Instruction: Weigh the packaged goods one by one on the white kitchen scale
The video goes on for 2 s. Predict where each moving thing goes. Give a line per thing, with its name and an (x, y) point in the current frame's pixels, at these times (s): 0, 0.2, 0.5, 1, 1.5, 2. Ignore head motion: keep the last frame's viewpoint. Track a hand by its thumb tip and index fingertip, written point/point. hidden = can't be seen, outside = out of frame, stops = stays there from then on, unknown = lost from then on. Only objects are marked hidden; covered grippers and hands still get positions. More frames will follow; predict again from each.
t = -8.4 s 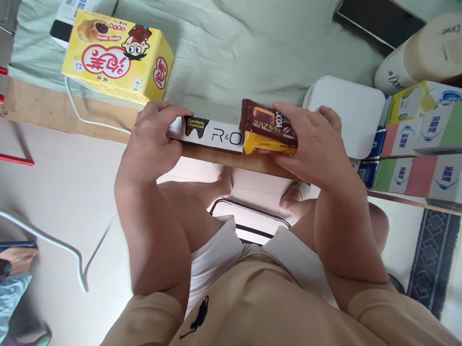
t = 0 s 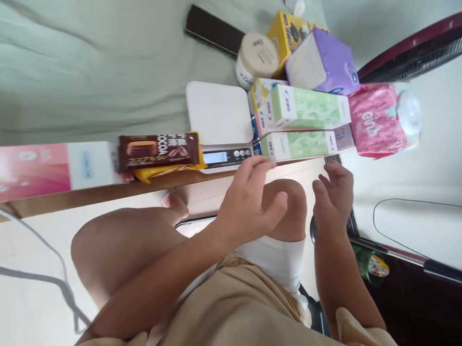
green and white toothpaste box: (301, 144) (301, 144) (318, 157) (313, 82) (221, 120) (226, 117)
left hand: (281, 192)/(278, 167) (292, 177)/(274, 143) (282, 181)/(286, 159) (296, 197)/(245, 158) (242, 195)/(231, 180) (248, 198)/(238, 213)
right hand: (312, 181)/(325, 167) (313, 174)/(331, 160) (328, 177)/(351, 159) (282, 183)/(339, 111) (246, 153)/(238, 133) (260, 198)/(258, 177)

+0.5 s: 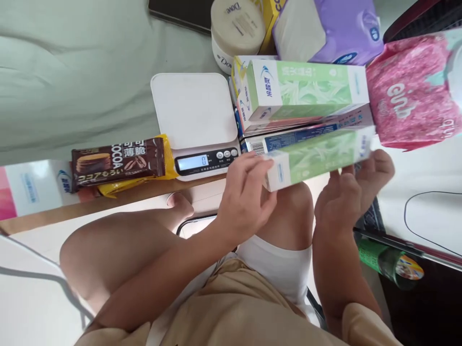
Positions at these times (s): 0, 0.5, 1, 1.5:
green and white toothpaste box: (319, 157) hidden (179, 122) (182, 119)
left hand: (272, 189)/(273, 163) (264, 234)/(184, 183) (218, 212)/(192, 200) (226, 214)/(216, 231)

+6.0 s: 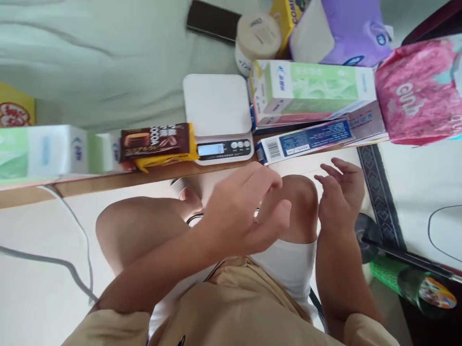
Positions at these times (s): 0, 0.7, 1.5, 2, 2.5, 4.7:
blue toothpaste box: (305, 140) (303, 142) (325, 171) (199, 89) (211, 99) (94, 32)
left hand: (276, 199)/(270, 188) (277, 187)/(266, 153) (271, 217)/(251, 194) (212, 170)/(206, 170) (235, 157)/(230, 154) outside
right hand: (322, 176)/(334, 165) (325, 142)/(337, 132) (386, 171)/(425, 147) (221, 175)/(222, 141) (248, 150)/(244, 129) (174, 127)/(154, 73)

